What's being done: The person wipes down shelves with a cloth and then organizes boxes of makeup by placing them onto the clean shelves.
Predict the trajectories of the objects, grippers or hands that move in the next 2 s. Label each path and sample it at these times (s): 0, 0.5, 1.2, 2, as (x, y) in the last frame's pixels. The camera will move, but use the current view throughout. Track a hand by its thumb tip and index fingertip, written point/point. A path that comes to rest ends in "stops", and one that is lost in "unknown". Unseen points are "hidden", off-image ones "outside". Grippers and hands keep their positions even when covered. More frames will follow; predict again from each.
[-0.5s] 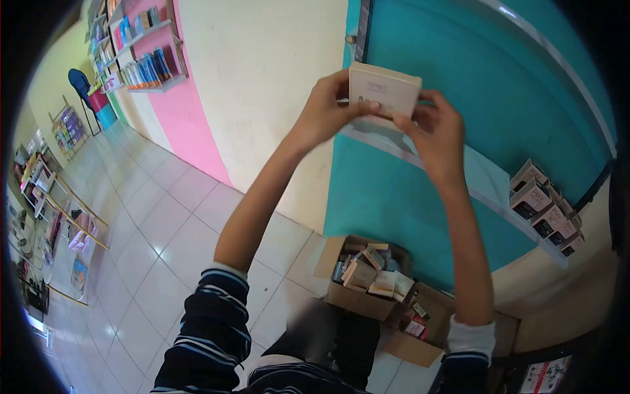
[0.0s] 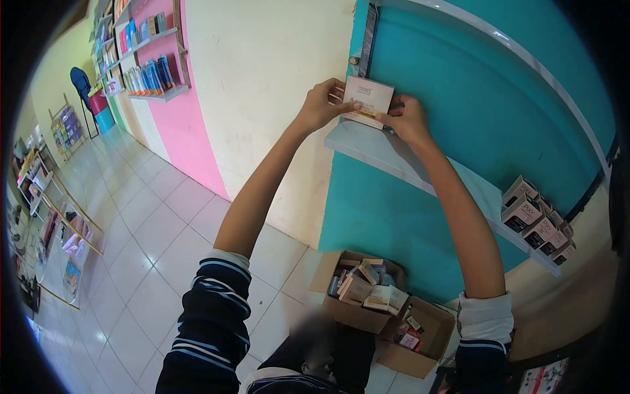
cream makeup box: (367, 101) (372, 104) (373, 106) (368, 124)
left hand: (359, 106)/(348, 94) (361, 106)/(354, 104) (357, 112)/(352, 104) (291, 141)/(287, 128)
right hand: (376, 117)/(387, 106) (380, 121)/(391, 113) (383, 125)/(392, 115) (455, 204)/(464, 194)

